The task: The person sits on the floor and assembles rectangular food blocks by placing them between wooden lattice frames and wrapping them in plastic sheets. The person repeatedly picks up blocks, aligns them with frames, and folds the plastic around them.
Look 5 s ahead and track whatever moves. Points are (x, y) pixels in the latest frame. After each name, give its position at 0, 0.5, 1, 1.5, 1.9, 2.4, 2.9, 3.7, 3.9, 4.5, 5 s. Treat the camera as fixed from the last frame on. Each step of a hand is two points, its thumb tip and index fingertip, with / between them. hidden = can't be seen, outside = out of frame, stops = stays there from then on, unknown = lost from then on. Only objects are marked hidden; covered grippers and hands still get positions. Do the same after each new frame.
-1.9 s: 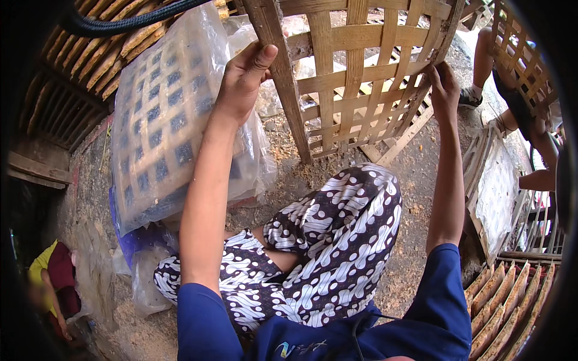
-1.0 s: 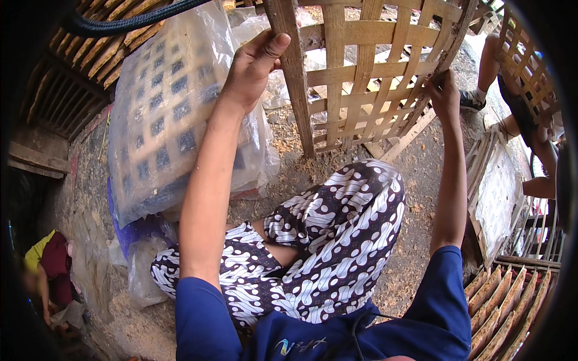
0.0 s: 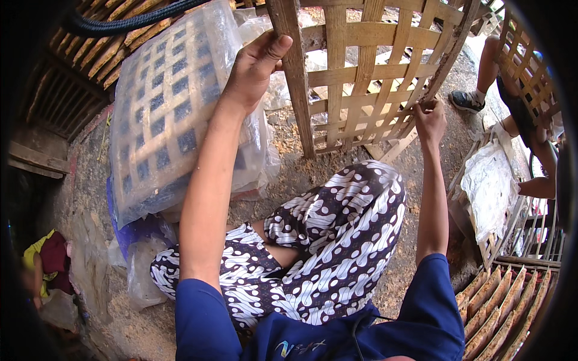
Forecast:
woven bamboo lattice frame: (372, 70) (372, 47) (377, 50) (372, 68) (370, 74) (372, 75) (371, 76) (371, 77) (372, 76) (371, 74) (376, 79)
right hand: (417, 103)/(426, 103) (426, 95)/(423, 90) (426, 106)/(421, 101) (430, 111)/(422, 107) (424, 116)/(421, 112) (434, 95)/(432, 90) (436, 98)/(433, 91) (444, 94)/(434, 91) (438, 96)/(432, 97) (431, 105)/(430, 94) (422, 124)/(420, 119)

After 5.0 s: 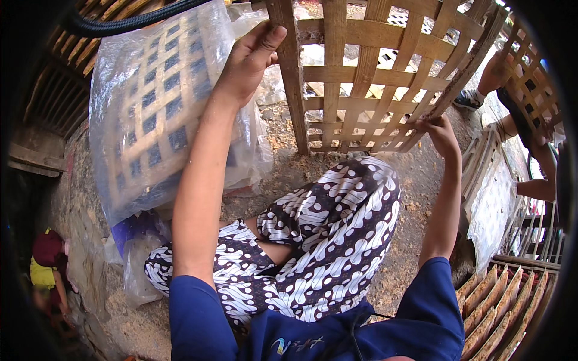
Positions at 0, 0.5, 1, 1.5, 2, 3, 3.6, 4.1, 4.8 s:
right hand: (419, 120)/(417, 115) (428, 112)/(424, 104) (419, 118)/(420, 113) (424, 117)/(422, 109) (424, 112)/(420, 105) (425, 112)/(424, 105) (420, 114)/(427, 101) (428, 113)/(425, 107) (417, 127)/(416, 116)

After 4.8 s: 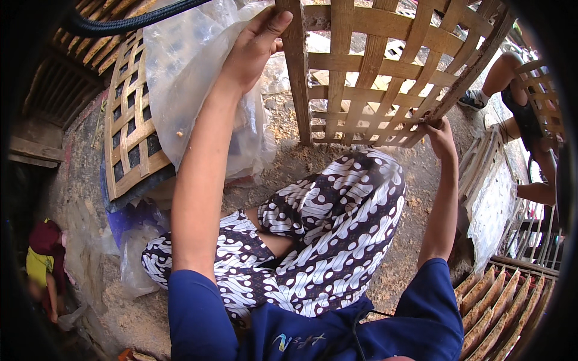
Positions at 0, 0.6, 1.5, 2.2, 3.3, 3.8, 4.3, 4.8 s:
woven bamboo lattice frame: (379, 65) (374, 65) (377, 63) (403, 42) (400, 45) (391, 43) (389, 1) (124, 27)
clear plastic sheet: (190, 86) (190, 86) (190, 86) (144, 84) (165, 95) (126, 126) (105, 128) (97, 154)
left hand: (281, 17)/(290, 10) (281, 16)/(290, 8) (282, 17)/(293, 11) outside (113, 120)/(97, 123) (159, 210)/(148, 185) (187, 157)/(188, 146) (198, 161)/(198, 146)
right hand: (422, 122)/(422, 111) (425, 112)/(423, 110) (426, 110)/(422, 110) (452, 108)/(449, 101) (415, 138)/(414, 111) (425, 122)/(408, 113) (424, 70)/(412, 40) (93, 66)/(129, 46)

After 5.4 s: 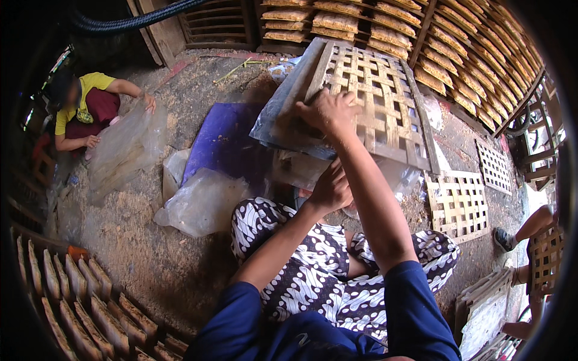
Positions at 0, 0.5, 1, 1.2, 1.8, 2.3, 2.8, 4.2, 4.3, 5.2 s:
woven bamboo lattice frame: (372, 101) (358, 104) (349, 100) (348, 97) (350, 97) (345, 96) (345, 99) (354, 110) stops
yellowish crumb-covered plastic sheet: (435, 155) (435, 155) (435, 155) (435, 155) (435, 155) (435, 155) (435, 155) (421, 152) (421, 151) (481, 176)
left hand: (356, 188)/(363, 171) (358, 192)/(368, 177) (331, 171)/(334, 162) (268, 144)/(256, 134) (261, 136)/(265, 135) (267, 138)/(269, 136) (265, 138)/(268, 134) (233, 139)/(245, 129) (232, 139)/(244, 129) (221, 147)/(239, 139)
right hand: (297, 106)/(327, 98) (285, 108)/(315, 98) (388, 126)/(399, 111) (374, 129)/(382, 113) (358, 120)/(361, 117) (349, 120)/(357, 119) (360, 118)/(363, 110) (406, 173)/(407, 161) (409, 169)/(410, 158) (520, 147)/(522, 137)

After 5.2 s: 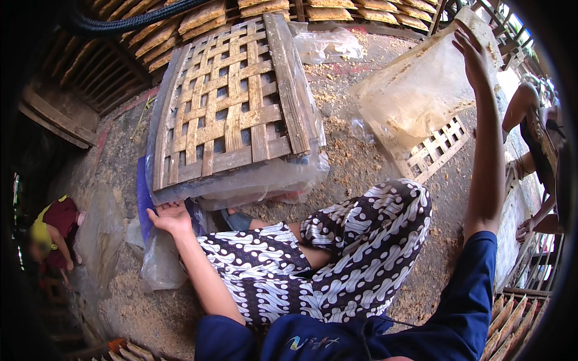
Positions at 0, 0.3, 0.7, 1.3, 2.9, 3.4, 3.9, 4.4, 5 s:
yellowish crumb-covered plastic sheet: (420, 88) (406, 79) (411, 83) (402, 104) outside (250, 64) (251, 81) (263, 88) (215, 90)
left hand: (146, 209)/(156, 191) (145, 208)/(154, 191) (146, 207)/(156, 190) (154, 201)/(163, 185) (153, 201)/(164, 183) (144, 212)/(142, 206) (164, 86)/(156, 77) (224, 69)/(221, 62) (128, 106)/(130, 113)
right hand: (457, 32)/(455, 20) (442, 16)/outside (457, 6)/(456, 1) (436, 131)/(437, 132) unknown

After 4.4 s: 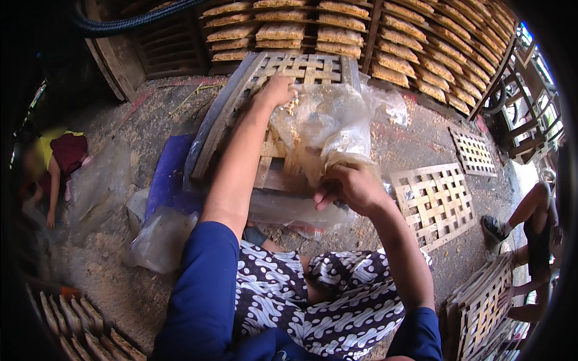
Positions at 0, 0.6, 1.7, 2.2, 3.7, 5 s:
yellowish crumb-covered plastic sheet: (325, 126) (286, 110) (276, 144) (264, 149) (287, 139) (271, 136)
left hand: (293, 92)/(292, 84) (195, 83)/(193, 90) (190, 163)/(192, 170) (180, 159)/(174, 151) (246, 186)/(234, 152) (282, 190)/(276, 162)
right hand: (329, 172)/(318, 182) (323, 159)/(313, 164) (369, 181)/(372, 161) (349, 176)/(357, 146) (317, 197)/(325, 164) (318, 111)/(310, 94)

